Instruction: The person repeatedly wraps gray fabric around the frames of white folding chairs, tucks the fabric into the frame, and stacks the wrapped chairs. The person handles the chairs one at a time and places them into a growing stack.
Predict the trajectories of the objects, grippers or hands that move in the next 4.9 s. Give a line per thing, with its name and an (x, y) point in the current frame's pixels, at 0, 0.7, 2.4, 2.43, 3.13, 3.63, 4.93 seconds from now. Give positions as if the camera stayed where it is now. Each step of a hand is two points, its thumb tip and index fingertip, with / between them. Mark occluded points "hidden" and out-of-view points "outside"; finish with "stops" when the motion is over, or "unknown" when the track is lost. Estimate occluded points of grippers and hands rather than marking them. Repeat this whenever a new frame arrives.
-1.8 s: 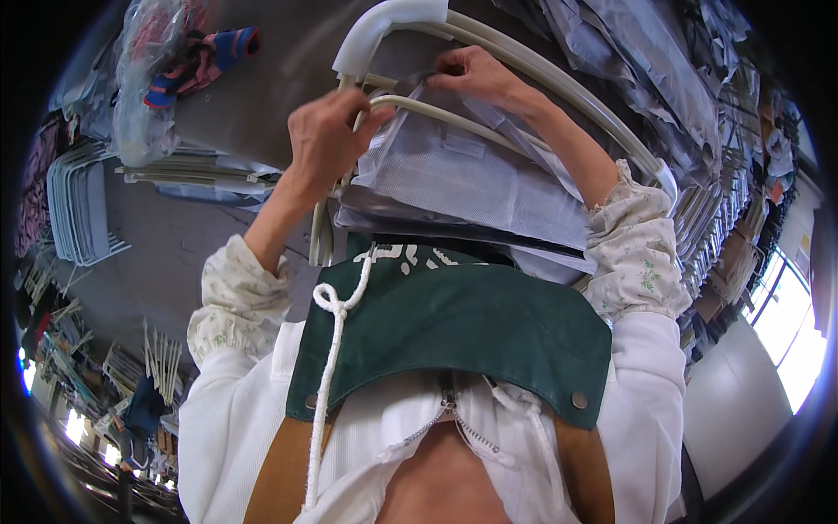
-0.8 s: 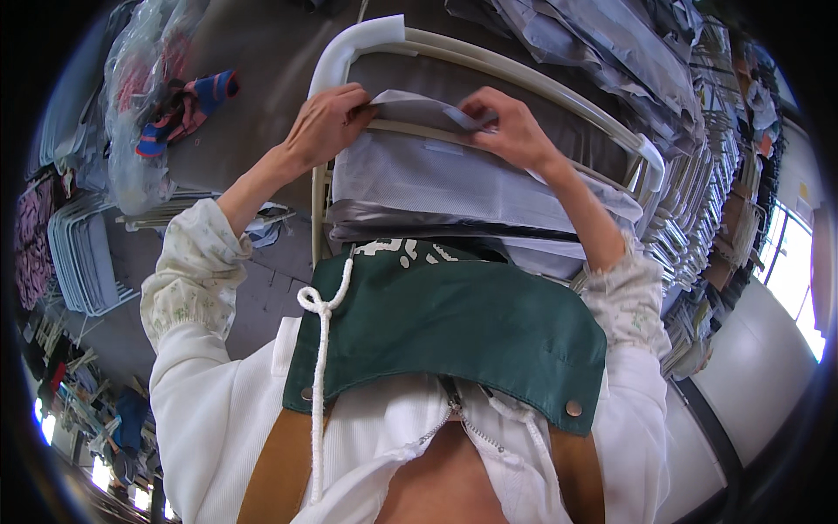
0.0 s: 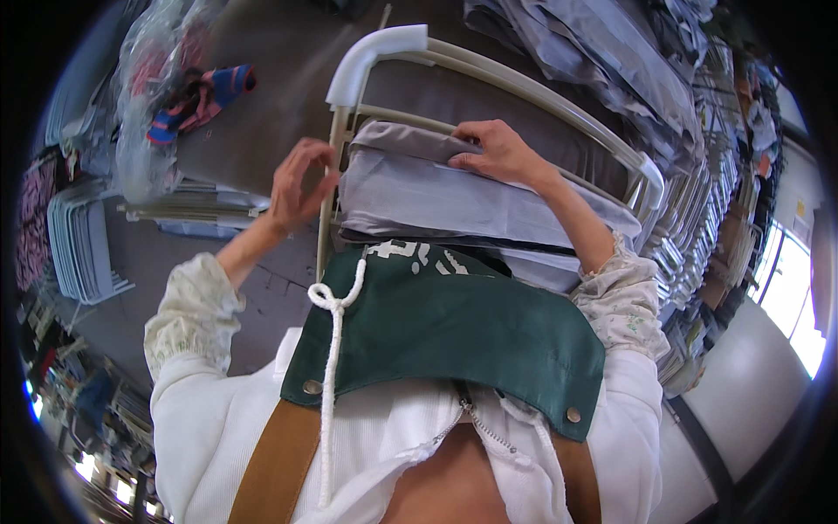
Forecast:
white folding chair frame: (491, 141) (475, 120) (482, 134) (479, 134) (472, 144) (479, 137) (490, 144)
gray fabric cover: (478, 196) (429, 208) (497, 208) (497, 212) (465, 206) (444, 211) (491, 196)
left hand: (343, 183)/(347, 155) (363, 165)/(355, 141) (385, 105)/(385, 123) (380, 105)/(380, 122) (391, 230)/(390, 198) (365, 175)/(353, 149) (400, 115)/(401, 131)
right hand: (447, 162)/(448, 140) (363, 153)/(362, 143) (467, 155)/(472, 147) (467, 161)/(475, 145) (360, 154)/(358, 152) (377, 166)/(373, 160) (415, 188)/(400, 168)

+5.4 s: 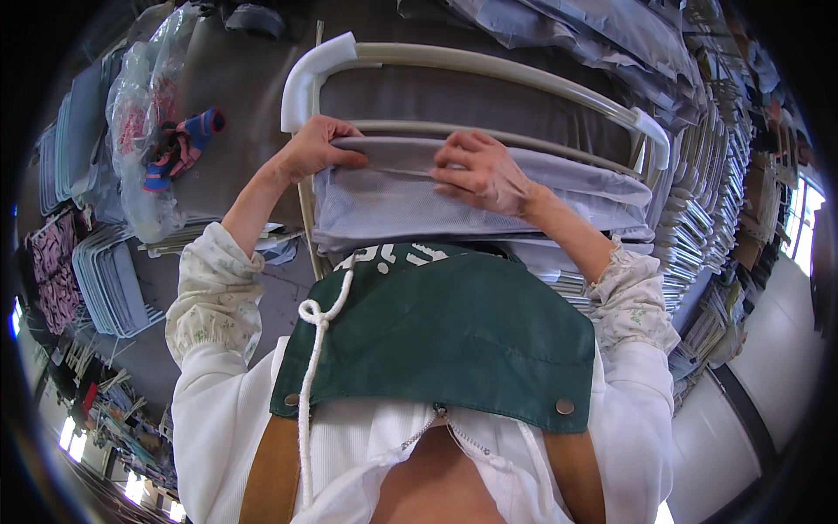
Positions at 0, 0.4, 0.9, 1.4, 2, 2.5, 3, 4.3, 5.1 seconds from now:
white folding chair frame: (471, 134) (471, 134) (471, 134) (486, 129) (263, 360) (231, 272) (236, 241) (222, 266) (222, 266)
gray fabric cover: (465, 196) (493, 207) (516, 202) (472, 202) (276, 395) (245, 298) (266, 269) (249, 280) (249, 280)
white folding chair frame: hidden hidden hidden hidden hidden hidden hidden (472, 449) (461, 229)
left hand: (365, 162)/(366, 151) (337, 163)/(338, 148) (451, 163)/(427, 101) (522, 163)/(477, 144) (241, 407)/(237, 361) (203, 277)/(210, 267) (221, 250)/(218, 238) (482, 440)/(490, 438) (565, 518)/(595, 465)
right hand: (442, 179)/(436, 163) (514, 174)/(514, 164) (612, 133)/(626, 104) (626, 117)/(600, 94) (327, 374)/(283, 350) (245, 281)/(230, 267) (390, 349)/(398, 344) (478, 492)/(477, 492) (581, 480)/(607, 472)

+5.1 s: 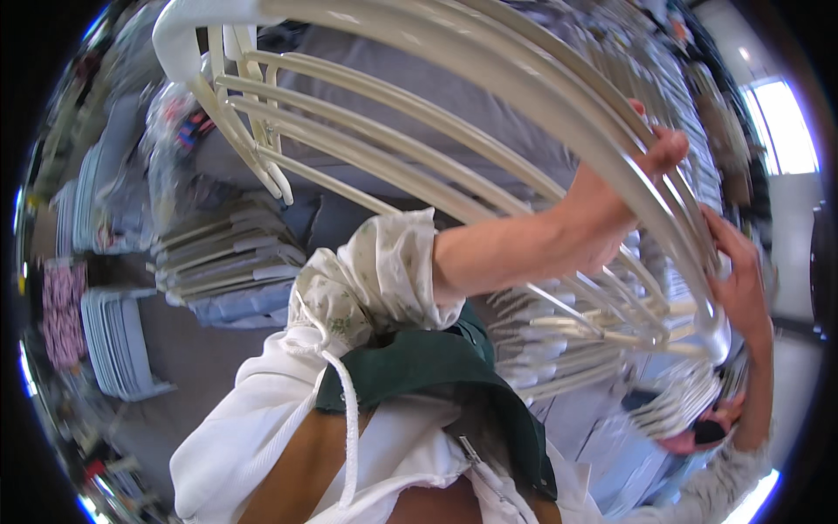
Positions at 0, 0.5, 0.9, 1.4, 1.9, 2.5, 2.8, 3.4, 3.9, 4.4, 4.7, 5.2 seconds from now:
white folding chair frame: (452, 170) (451, 109) (436, 129) (443, 110) (446, 113) (447, 105) stops
gray fabric cover: hidden outside outside outside outside outside outside outside (483, 139) (477, 123) (469, 122) (463, 123)
left hand: (690, 156)/(644, 115) (495, 21)/(491, 25) (308, 94)/(289, 108) (410, 69)/(415, 57) (421, 54)/(428, 47) outside outside outside (343, 145)/(321, 153) (360, 102)/(356, 104) (360, 97)/(352, 107) (465, 81)/(457, 84)
right hand: (702, 276)/(710, 211) (548, 45)/(530, 39) (520, 58)/(512, 47) (522, 44)/(519, 36) (519, 45)/(520, 33) (525, 5)/outside (528, 5)/(525, 3) (659, 4)/(656, 2) (564, 131)/(571, 139) (561, 105)/(561, 105) (517, 86)/(514, 88) (471, 96)/(479, 103)

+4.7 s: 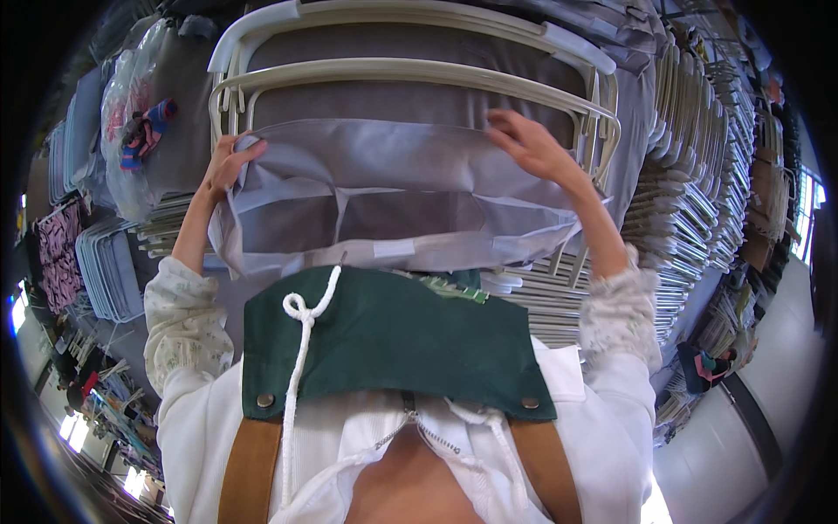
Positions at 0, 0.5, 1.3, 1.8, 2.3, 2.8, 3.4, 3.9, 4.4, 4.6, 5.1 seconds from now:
gray fabric cover: (393, 196) (392, 190) (376, 178) (354, 184) (325, 191) (306, 178) (393, 191) (425, 203) (447, 183) (447, 180) (421, 189)
left hand: (265, 144)/(261, 152) (380, 164)/(378, 150) (408, 165)/(409, 159) (410, 153)/(414, 150) (248, 172)/(257, 172) (242, 164)/(259, 149) (242, 147)/(251, 144) (299, 119)/(307, 122) (556, 176)/(547, 161) (549, 163)/(541, 155) (537, 157)/(535, 161)
right hand: (488, 134)/(488, 126) (414, 139)/(430, 143) (430, 153)/(430, 153) (353, 131)/(351, 108) (244, 155)/(269, 147) (282, 152)/(272, 148) (494, 184)/(503, 165) (547, 163)/(555, 169) (581, 183)/(580, 173) (578, 165)/(576, 160) (559, 175)/(550, 151)

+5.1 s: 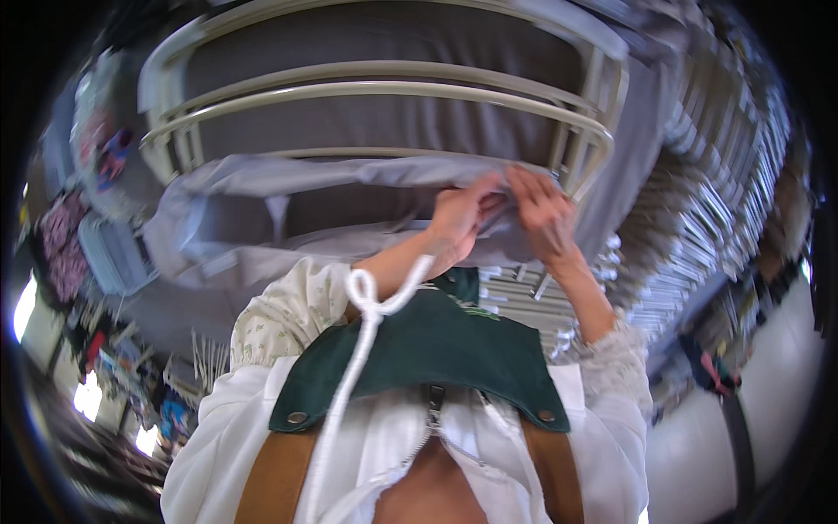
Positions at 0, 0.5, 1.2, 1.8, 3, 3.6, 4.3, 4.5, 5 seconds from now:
white folding chair frame: (386, 92) (375, 70) (321, 124) (357, 68) (384, 76) (395, 94) stops
gray fabric cover: (354, 216) (345, 199) (359, 184) (349, 193) (325, 176) (370, 196) (420, 228) (427, 232) (454, 206)
left hand: (492, 180)/(494, 180) (202, 174)/(201, 165) (204, 228)/(201, 216) (240, 107)/(233, 102) (313, 82)/(308, 95) (315, 145)/(321, 137) (465, 188)/(448, 177) (456, 193)/(446, 179) (457, 170)/(443, 159)
right hand: (522, 199)/(514, 170) (546, 181)/(531, 162) (425, 246)/(420, 230) (471, 260)/(462, 256) (369, 141)/(357, 132) (493, 163)/(490, 132) (528, 236)/(528, 235) (554, 199)/(536, 167) (548, 189)/(513, 156)

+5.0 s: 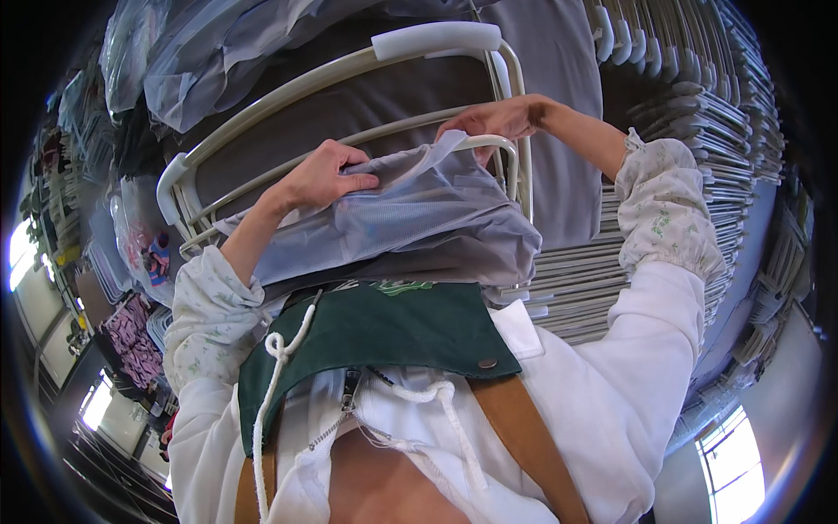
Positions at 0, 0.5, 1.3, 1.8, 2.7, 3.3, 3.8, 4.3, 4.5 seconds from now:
white folding chair frame: (360, 139) (360, 139) (360, 139) (360, 139) (368, 144) (348, 145) (347, 141) (317, 142) (314, 142)
gray fabric cover: (393, 216) (372, 220) (420, 217) (323, 239) (256, 265) (244, 267) (251, 259) (227, 274) (216, 283)
left hand: (376, 185)/(368, 182) (445, 242)/(446, 216) (500, 162)/(489, 163) (233, 237)/(245, 219) (223, 220)/(230, 213) (186, 229)/(188, 226) (202, 267)/(191, 262) (211, 284)/(195, 277) (210, 264)/(190, 254)
right hand: (476, 161)/(437, 150) (504, 135)/(489, 123) (524, 188)/(518, 172) (461, 158)/(461, 134) (223, 238)/(218, 219) (261, 284)/(247, 280) (236, 232)/(242, 222) (216, 252)/(218, 255) (205, 263)/(198, 270)

